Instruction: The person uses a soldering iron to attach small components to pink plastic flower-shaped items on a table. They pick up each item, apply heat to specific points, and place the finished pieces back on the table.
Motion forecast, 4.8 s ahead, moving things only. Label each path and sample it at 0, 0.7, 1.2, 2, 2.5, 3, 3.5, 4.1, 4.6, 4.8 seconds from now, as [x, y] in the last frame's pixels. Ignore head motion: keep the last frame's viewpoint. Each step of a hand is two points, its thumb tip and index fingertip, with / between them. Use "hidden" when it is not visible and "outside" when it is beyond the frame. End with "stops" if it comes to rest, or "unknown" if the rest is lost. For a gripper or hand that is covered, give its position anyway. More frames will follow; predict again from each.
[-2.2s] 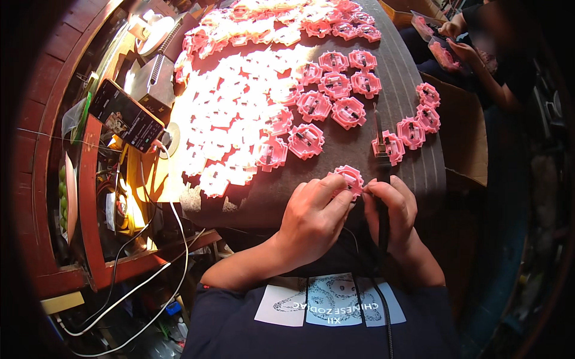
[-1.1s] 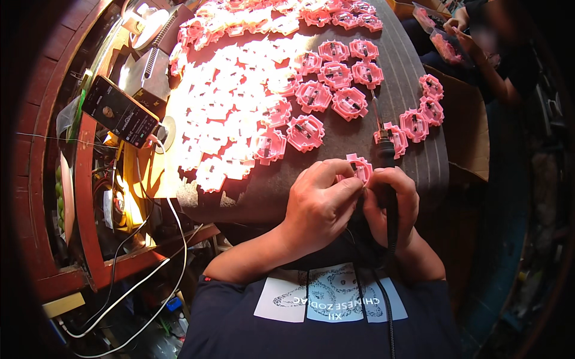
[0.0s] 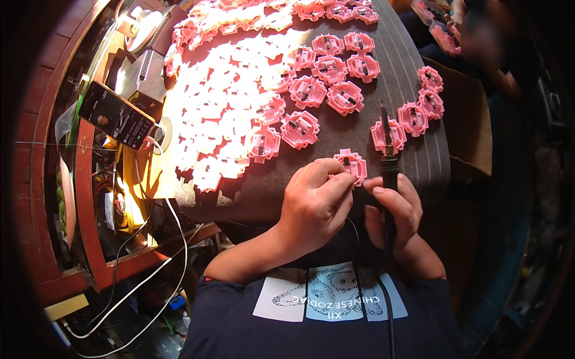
black soldering iron: [389, 171] [397, 215] [393, 221] [391, 222] [399, 218] [400, 208] [395, 159] [369, 142] stops
right hand: [363, 205]/[375, 188] [404, 266]/[395, 229] [399, 265]/[391, 234] [396, 263]/[389, 236] [402, 266]/[396, 233] [398, 256]/[399, 223] [370, 193]/[375, 176] [352, 191]/[351, 160] [353, 189]/[357, 162] [353, 189]/[357, 161]

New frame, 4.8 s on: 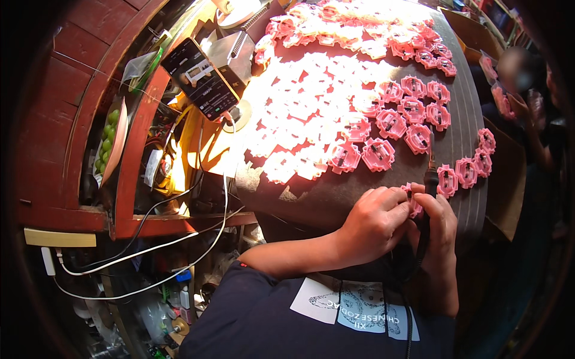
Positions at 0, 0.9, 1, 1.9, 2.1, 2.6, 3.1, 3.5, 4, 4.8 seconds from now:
black soldering iron: [431, 180] [445, 172] [455, 168] [433, 183] [435, 182] [437, 180] [444, 181] [438, 202] [439, 180] [433, 242]
pink plastic flower-shaped piece: [412, 199] [421, 191] [430, 184] [447, 173] stops
pink plastic flower-shaped piece: [378, 154] [379, 153] [380, 153] [403, 191] [405, 190] [408, 188] [410, 191] [409, 191] stops
pink plastic flower-shaped piece: [466, 172] [466, 172] [472, 170] [485, 163] stops
left hand: [404, 221]/[413, 206] [374, 177]/[377, 164] [374, 176]/[377, 161] [389, 214]/[403, 200] [389, 213]/[409, 197] [400, 216]/[413, 199] [405, 215]/[414, 200] [405, 212]/[414, 202] [403, 213]/[412, 200] [397, 211]/[402, 205]
right hand: [405, 219]/[417, 195] [421, 204]/[430, 182] [430, 196]/[441, 173] [412, 208]/[418, 199] [413, 207]/[420, 200] [411, 211]/[424, 199] [415, 213]/[429, 201] [414, 219]/[421, 218] [417, 208]/[423, 196] [424, 274]/[437, 253]

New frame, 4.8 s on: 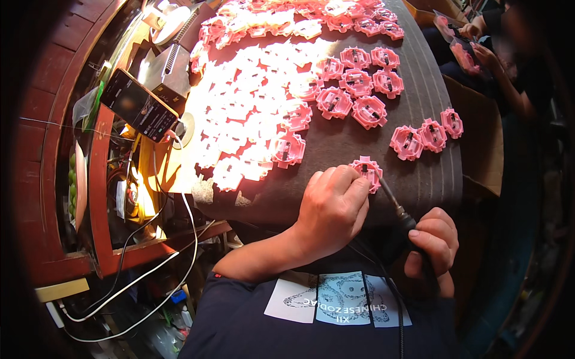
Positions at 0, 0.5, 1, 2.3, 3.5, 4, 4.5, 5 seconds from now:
black soldering iron: [406, 222] [402, 227] [408, 224] [390, 149] [448, 129] [397, 137] [388, 135] [371, 136]
pink plastic flower-shaped piece: [366, 174] [367, 174] [366, 174] [369, 174] [435, 125] stops
pink plastic flower-shaped piece: [369, 111] [369, 111] [369, 111] [369, 111] [365, 142] [360, 156] [360, 156] [355, 154]
left hand: [362, 194]/[365, 187] [361, 192]/[365, 187] [361, 192]/[365, 187] [359, 193]/[366, 187] [376, 162]/[380, 148] [154, 131]/[117, 129] [113, 148]/[120, 138] [337, 192]/[354, 164]
right hand: [402, 257]/[412, 233] [400, 252]/[406, 239] [407, 250]/[414, 234] [368, 195]/[375, 164] [414, 163]/[430, 133] [361, 185]/[379, 153] [359, 177]/[367, 152] [364, 178]/[354, 156]

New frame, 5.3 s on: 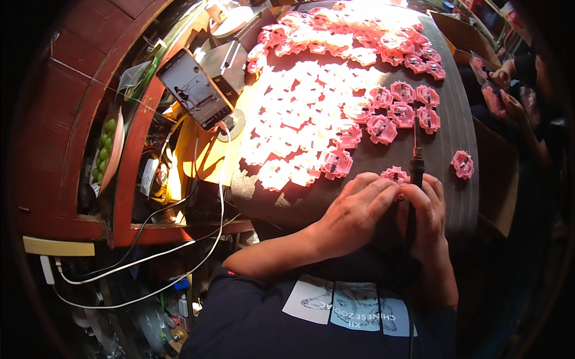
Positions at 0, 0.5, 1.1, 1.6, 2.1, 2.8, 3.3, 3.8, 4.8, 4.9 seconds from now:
black soldering iron: [417, 168] [418, 175] [421, 170] [420, 184] [430, 196] [419, 235] [418, 236] [418, 236] [424, 165] [424, 164]
left hand: [369, 209]/[400, 184] [371, 209]/[398, 185] [389, 202]/[402, 191] [389, 200]/[394, 192] [386, 202]/[395, 192] [387, 200]/[395, 192] [389, 199]/[395, 192] [389, 199]/[395, 192] [387, 202]/[393, 193] [387, 203]/[393, 193]
right hand: [398, 205]/[402, 184] [395, 207]/[401, 192] [403, 203]/[410, 187] [395, 210]/[403, 203] [405, 235]/[420, 207] [415, 255]/[419, 245] [414, 255]/[419, 246] [414, 255]/[418, 245] [392, 205]/[409, 175] [392, 205]/[408, 174]

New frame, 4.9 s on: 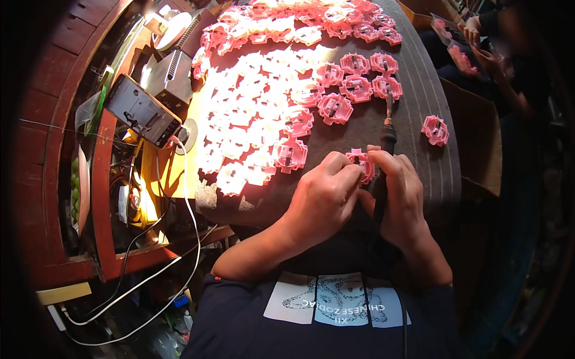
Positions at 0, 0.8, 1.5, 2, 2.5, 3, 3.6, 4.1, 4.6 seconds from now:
black soldering iron: [388, 137] [387, 138] [397, 131] [390, 136] [409, 153] [387, 173] [382, 166] [391, 156] [397, 177]
pink plastic flower-shaped piece: [359, 166] [360, 166] [370, 162] [374, 156] [388, 146] stops
pink plastic flower-shaped piece: [290, 154] [290, 154] [318, 162] [341, 167] [345, 164] [352, 181] [357, 177] stops
left hand: [356, 186]/[361, 175] [359, 180]/[362, 172] [318, 189]/[322, 169] [331, 189]/[344, 167] [343, 190]/[353, 169] [340, 200]/[353, 176] [349, 204]/[360, 185] [355, 196]/[362, 184] [357, 195]/[360, 185]
right hand: [361, 187]/[371, 152] [361, 186]/[369, 153] [386, 167]/[380, 140] [380, 174]/[376, 151] [382, 189]/[390, 169] [353, 207]/[362, 192] [362, 199]/[362, 189] [368, 192]/[375, 180] [366, 200]/[375, 195]

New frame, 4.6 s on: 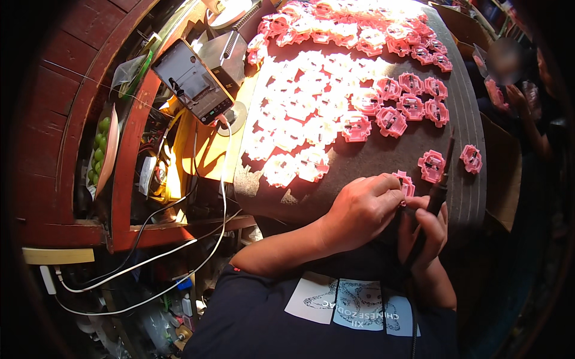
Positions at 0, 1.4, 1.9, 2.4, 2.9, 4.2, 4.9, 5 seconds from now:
black soldering iron: [438, 195] [432, 238] [427, 238] [426, 238] [451, 230] [474, 186] stops
pink plastic flower-shaped piece: [402, 186] [398, 187] [398, 187] [398, 186] [397, 186] [394, 173] [398, 176] [398, 179]
left hand: [395, 207]/[402, 197] [386, 202]/[400, 193] [386, 202]/[400, 194] [388, 201]/[400, 195] [388, 200]/[399, 194] [383, 178]/[390, 178] [393, 181]/[396, 181] [395, 183]/[398, 182]
right hand: [405, 212]/[417, 208] [431, 266]/[437, 248] [426, 259]/[431, 247] [424, 258]/[429, 248] [446, 257]/[456, 234] [464, 176]/[477, 164] [472, 173]/[482, 162] [471, 175]/[482, 163]

